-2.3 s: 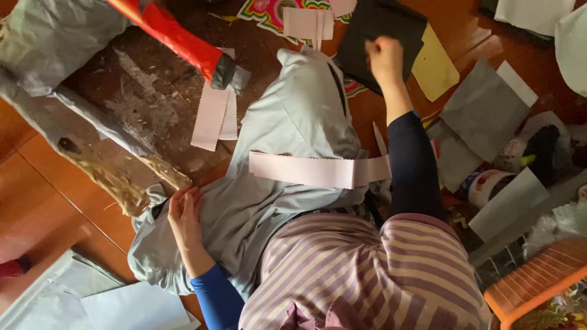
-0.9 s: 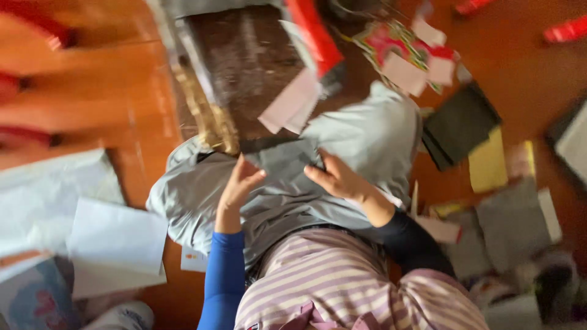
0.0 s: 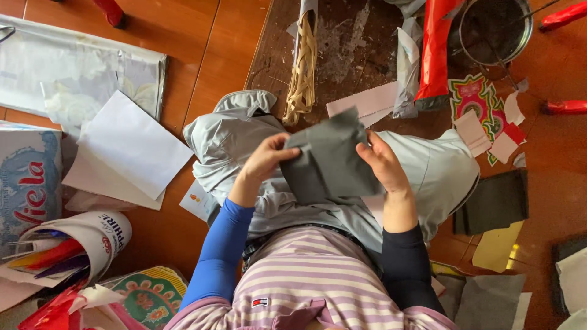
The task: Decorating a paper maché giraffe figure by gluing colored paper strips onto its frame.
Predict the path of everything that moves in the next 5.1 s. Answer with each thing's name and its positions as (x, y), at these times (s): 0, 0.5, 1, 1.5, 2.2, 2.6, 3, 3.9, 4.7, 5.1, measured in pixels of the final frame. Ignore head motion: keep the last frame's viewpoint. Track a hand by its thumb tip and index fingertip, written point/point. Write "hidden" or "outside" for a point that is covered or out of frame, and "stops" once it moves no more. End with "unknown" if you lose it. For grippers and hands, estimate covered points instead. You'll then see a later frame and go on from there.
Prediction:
paper maché giraffe figure: (309, 18) (309, 18) (309, 18) (304, 2) (300, 18) (302, 18) (308, 23) (309, 22) outside outside
black paper square: (330, 160) (295, 128) (283, 91) (286, 90) (298, 100) (303, 106) (310, 104) (302, 103) (287, 102) (277, 103)
left hand: (297, 151)/(297, 145) (258, 128)/(273, 129) (262, 107)/(293, 104) (294, 96)/(287, 88) (306, 78)/(278, 52) (314, 92)/(294, 58) (313, 98)/(299, 63) (298, 76)/(309, 71) (301, 97)/(300, 96) (284, 103)/(287, 99)
right hand: (359, 147)/(352, 133) (324, 128)/(331, 93) (311, 128)/(314, 122) (304, 83)/(310, 81) (306, 81)/(306, 74) (319, 115)/(322, 103) (348, 138)/(347, 137) (298, 74)/(334, 48) (289, 31)/outside (439, 140)/(444, 141)

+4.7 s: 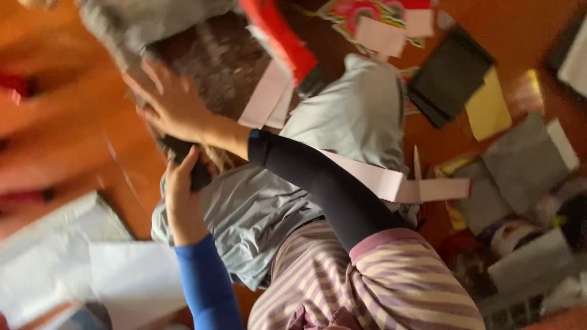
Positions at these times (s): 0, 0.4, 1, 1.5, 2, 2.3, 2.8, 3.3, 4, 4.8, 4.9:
paper maché giraffe figure: (151, 18) (178, 11) (165, 29) outside outside outside outside (136, 32) (150, 88) stops
black paper square: (188, 160) (186, 166) (184, 159) (179, 148) (180, 139) (188, 141) (189, 135) (176, 136) (217, 164) stops
red paper strip with pink back: (376, 179) (376, 179) (346, 176) (371, 4) (390, 57) (312, 14) (244, 75) (216, 116) (242, 104) (246, 102) (247, 103)
left hand: (195, 148)/(195, 146) (191, 161)/(191, 156) (194, 152)/(184, 138) (186, 139)/(179, 132) (179, 128)/(187, 123) (184, 129)/(196, 125) (155, 117)/(195, 111) (171, 160)/(181, 154) (188, 162)/(196, 158) (196, 165)/(189, 149) (200, 161)/(189, 148)
right hand: (140, 110)/(125, 73) (326, 87)/(332, 84) (320, 160)/(326, 158) outside outside outside (211, 122)/(191, 106) (188, 166)/(162, 155) (229, 141)/(225, 132) (225, 145)/(220, 140) (225, 144)/(219, 139)

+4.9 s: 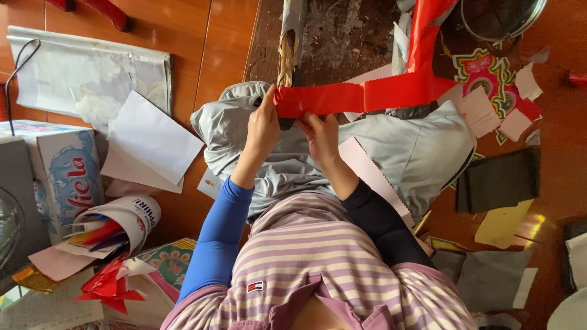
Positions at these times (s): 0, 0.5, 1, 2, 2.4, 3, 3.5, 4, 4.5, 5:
paper maché giraffe figure: (293, 18) (292, 11) (299, 4) (298, 7) (296, 7) outside outside outside outside outside
red paper strip with pink back: (362, 96) (355, 89) (356, 74) (337, 56) (310, 74) (296, 82) (271, 44) (328, 36) (302, 61) (271, 69)
left hand: (274, 107)/(273, 86) (299, 102)/(285, 84) (291, 96)/(291, 78) (300, 70)/(280, 45) (301, 83)/(292, 74) (297, 78)/(297, 64) (251, 26)/outside (309, 60)/(315, 50) (301, 67)/(277, 45) (297, 74)/(277, 51)
right hand: (308, 111)/(307, 103) (316, 105)/(308, 117) (287, 78)/(286, 84) (306, 76)/(304, 90) (309, 80)/(304, 78) (286, 49)/(281, 59) (283, 46)/(280, 51) (310, 62)/(308, 55) (306, 67)/(303, 74) (280, 45)/(282, 52)

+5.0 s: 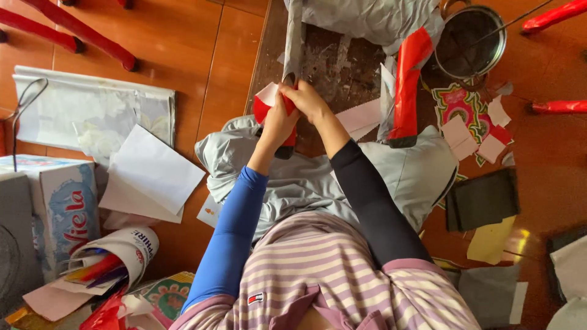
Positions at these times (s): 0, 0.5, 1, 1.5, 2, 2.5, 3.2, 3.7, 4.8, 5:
paper maché giraffe figure: (358, 16) (370, 8) (375, 6) (367, 8) outside outside outside outside (373, 0) (369, 3)
red paper strip with pink back: (275, 105) (286, 101) (320, 72) (301, 84) (291, 101) (284, 68) (309, 54) (292, 99) stops
left hand: (298, 108)/(280, 90) (284, 83)/(240, 55) (295, 67)/(282, 38) (302, 91)/(291, 75) (306, 102)/(287, 67) (255, 27)/outside (308, 57)/(298, 49) (303, 70)/(297, 56) (288, 36)/(290, 25) (289, 32)/(290, 33)
right hand: (283, 85)/(285, 91) (290, 82)/(289, 73) (303, 79)/(305, 86) (312, 90)/(307, 88) (282, 69)/(290, 72) (285, 61)/(285, 51) (316, 54)/(314, 51) (310, 52)/(302, 50) (414, 36)/(418, 23) (492, 84)/(495, 68)

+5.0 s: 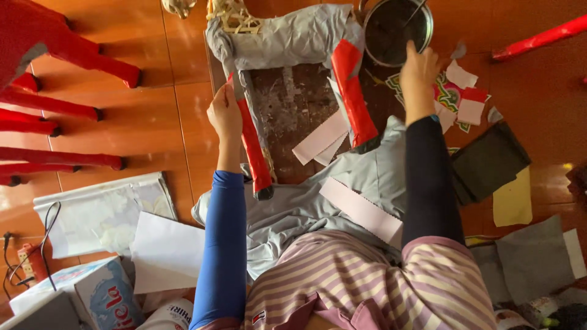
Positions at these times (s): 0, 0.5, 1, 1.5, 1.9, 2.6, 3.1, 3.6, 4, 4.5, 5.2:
paper maché giraffe figure: (280, 39) (279, 46) (287, 42) (287, 45) (279, 45) (274, 42) (278, 40) (282, 39) (280, 33) (284, 31) (309, 46)
red paper strip with pink back: (250, 138) (249, 140) (258, 130) (262, 130) (258, 131) (253, 125) (256, 128) (262, 134) (261, 125) (265, 123) (260, 78)
glue brush stick: hidden (373, 76) (307, 97) (252, 93) (394, 34) hidden hidden hidden hidden hidden hidden
left hand: (226, 85)/(229, 85) (226, 90)/(228, 88) (211, 92)/(214, 79) (225, 101)/(219, 85) (225, 94)/(206, 73) (198, 79)/(210, 66) (240, 91)/(225, 90) (243, 96)/(229, 94) (252, 145)/(252, 136) (255, 157)/(257, 141) (254, 149)/(264, 142)
right hand: (414, 58)/(411, 44) (384, 96)/(381, 91) (312, 103)/(305, 92) (279, 105)/(274, 98) (409, 62)/(411, 51) (240, 90)/(243, 96) (250, 91)/(245, 92) (224, 80)/(235, 89) (223, 69)/(224, 80) (236, 52)/(233, 73) (271, 111)/(266, 86)

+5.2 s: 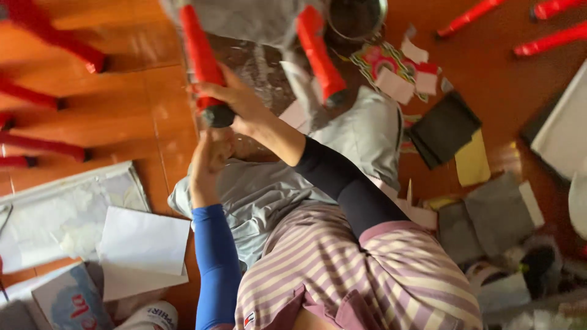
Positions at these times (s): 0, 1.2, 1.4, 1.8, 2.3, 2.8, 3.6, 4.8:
paper maché giraffe figure: (243, 16) (197, 42) (195, 39) (192, 40) (175, 27) (167, 54) (167, 54) (156, 49)
red paper strip with pink back: (202, 57) (256, 112) stops
black paper square: (445, 128) (447, 119) (445, 120) (449, 123) (484, 116) (324, 123) (298, 162) (241, 128)
left hand: (204, 132)/(215, 125) (244, 126)/(247, 118) (258, 135)/(251, 116) (252, 132)/(255, 118) (252, 152)/(257, 145) (304, 155)/(314, 148) (281, 167)/(287, 167) (256, 130)/(249, 120)
right hand: (201, 87)/(196, 62) (416, 123)/(422, 123) (424, 125)/(426, 128) (431, 125)/(434, 135) (468, 121)/(468, 126) (362, 132)/(345, 121) (325, 154)/(318, 145) (259, 119)/(263, 117)

